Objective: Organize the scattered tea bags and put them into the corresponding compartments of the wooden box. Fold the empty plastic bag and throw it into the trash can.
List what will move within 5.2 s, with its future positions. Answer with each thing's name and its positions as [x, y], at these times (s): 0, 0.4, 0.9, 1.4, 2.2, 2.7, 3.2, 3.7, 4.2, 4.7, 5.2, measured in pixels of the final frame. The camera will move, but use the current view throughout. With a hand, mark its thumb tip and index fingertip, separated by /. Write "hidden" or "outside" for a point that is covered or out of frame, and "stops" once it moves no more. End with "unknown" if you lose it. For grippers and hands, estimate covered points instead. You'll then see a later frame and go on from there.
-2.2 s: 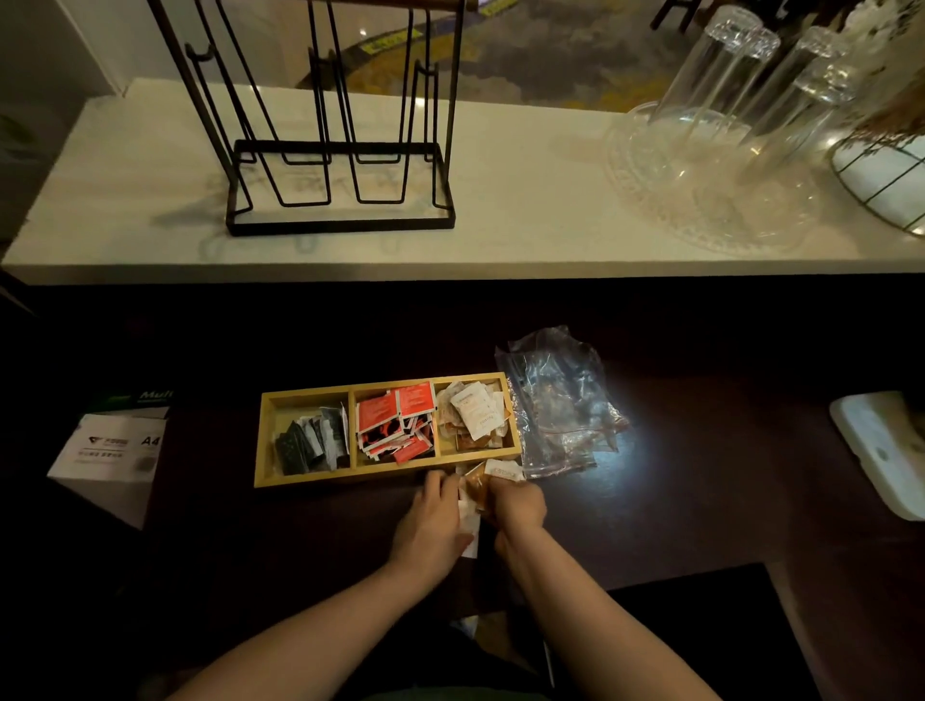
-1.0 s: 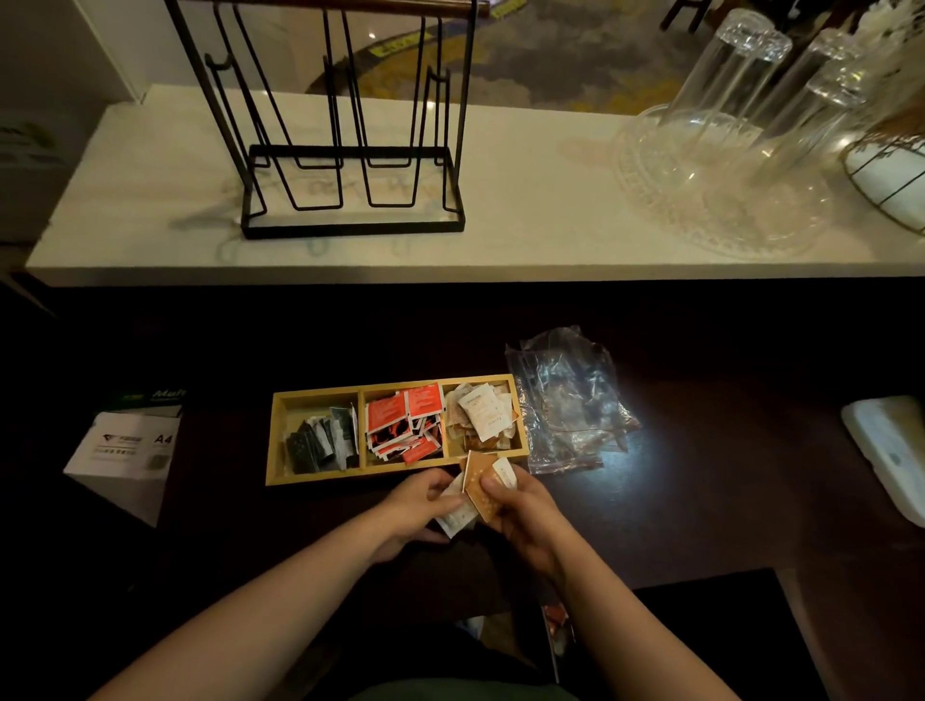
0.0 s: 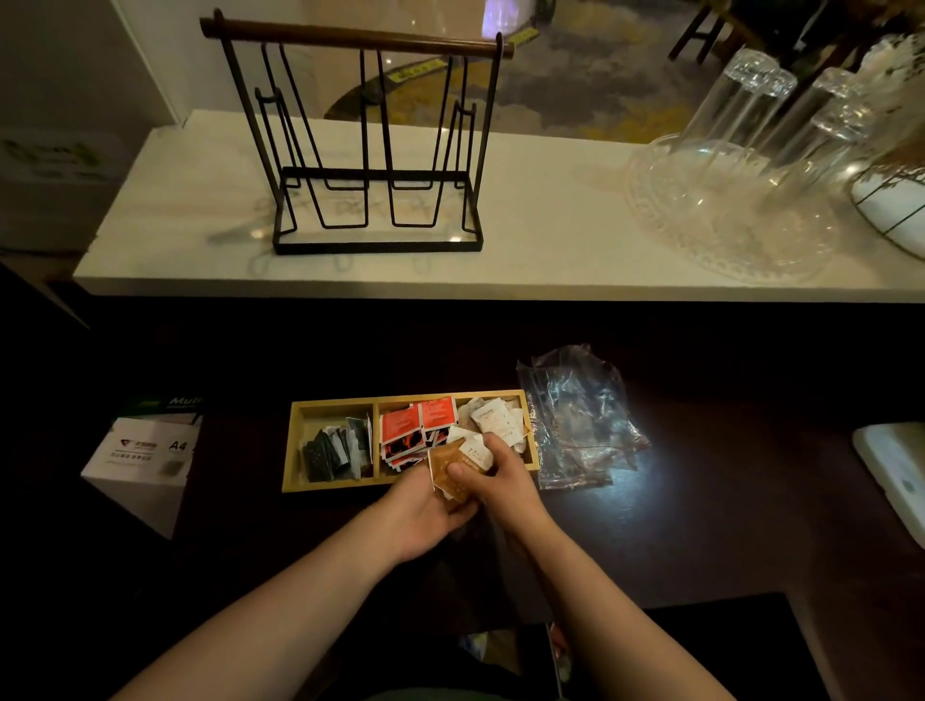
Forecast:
bunch of brown and white tea bags: [457, 464] [502, 420] hidden hidden hidden hidden hidden hidden hidden hidden hidden
clear plastic bag: [580, 416] [580, 416] [580, 416] [580, 416] [580, 416] [580, 416] [580, 416] [580, 417] [566, 420] [594, 389] [475, 428]
left hand: [461, 450]/[480, 447] [385, 431]/[384, 403] [367, 454]/[362, 414] [384, 446]/[364, 413] [445, 455]/[453, 409] [445, 452]/[439, 426] [388, 449]/[368, 407] [416, 438]/[397, 400] [478, 463]/[478, 403] [484, 420]/[463, 387] [399, 361]/[433, 379]
right hand: [447, 470]/[454, 448] [496, 420]/[511, 388] [455, 432]/[469, 390] [465, 434]/[474, 408] [472, 431]/[497, 388] [471, 442]/[491, 399] [482, 435]/[503, 398] [612, 406]/[652, 408] [557, 429]/[562, 430] [591, 401]/[592, 399] [485, 430]/[500, 374]

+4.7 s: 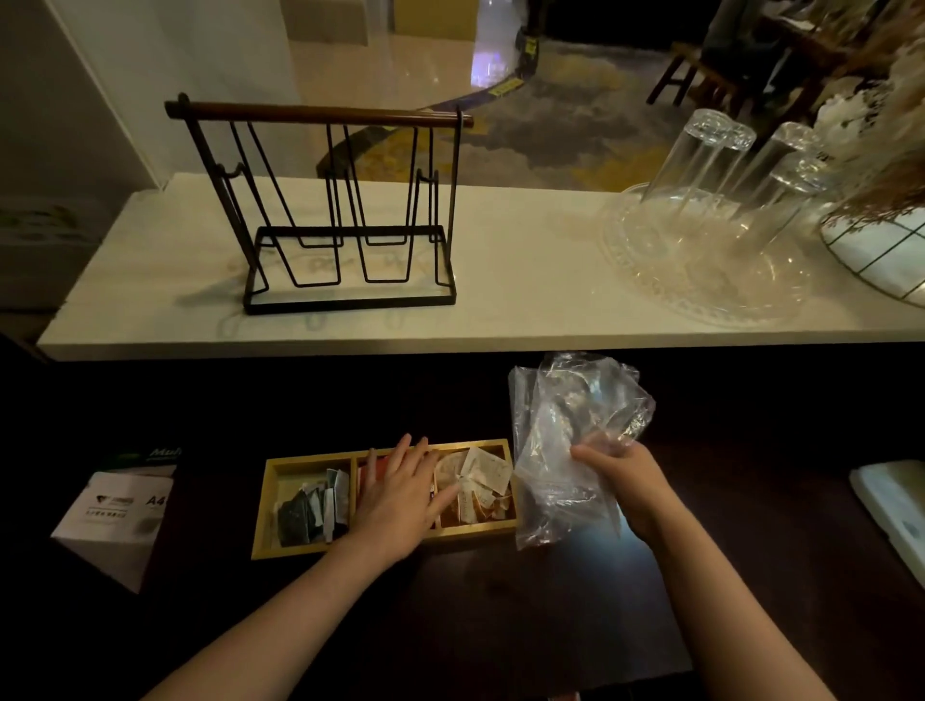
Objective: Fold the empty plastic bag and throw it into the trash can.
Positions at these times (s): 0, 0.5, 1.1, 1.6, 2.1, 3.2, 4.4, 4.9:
clear plastic bag: [574, 441] [448, 490] [419, 505] [412, 521] [415, 503] [379, 523] [407, 461] [408, 501]
left hand: [459, 479]/[441, 441] [368, 421]/[404, 438] [307, 406]/[364, 415] [361, 422]/[359, 451] [395, 464]/[383, 437] [362, 477]/[370, 445] [363, 466]/[380, 452] [339, 439]/[385, 455]
right hand: [571, 454]/[573, 451] [458, 491]/[474, 432] [434, 494]/[439, 484] [426, 509]/[428, 490] [432, 468]/[442, 464] [444, 434]/[442, 431] [444, 472]/[432, 438] [479, 474]/[467, 490]

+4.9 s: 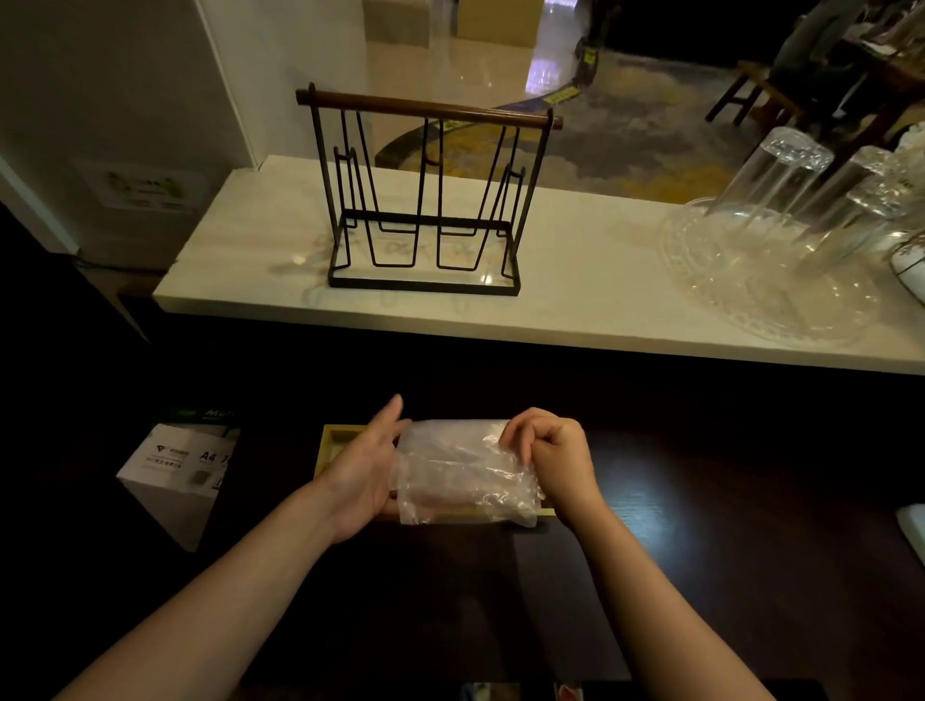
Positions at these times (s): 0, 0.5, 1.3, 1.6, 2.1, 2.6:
clear plastic bag: [464, 471] [430, 402] [594, 504] [692, 684] outside outside
left hand: [409, 406]/[446, 427] [421, 440]/[427, 424] [523, 537]/[525, 536] [543, 596]/[552, 593] [635, 630]/[648, 606] [660, 614]/[677, 595]
right hand: [529, 456]/[521, 467] [469, 433]/[450, 418] [556, 538]/[547, 532] outside/[646, 696] outside outside

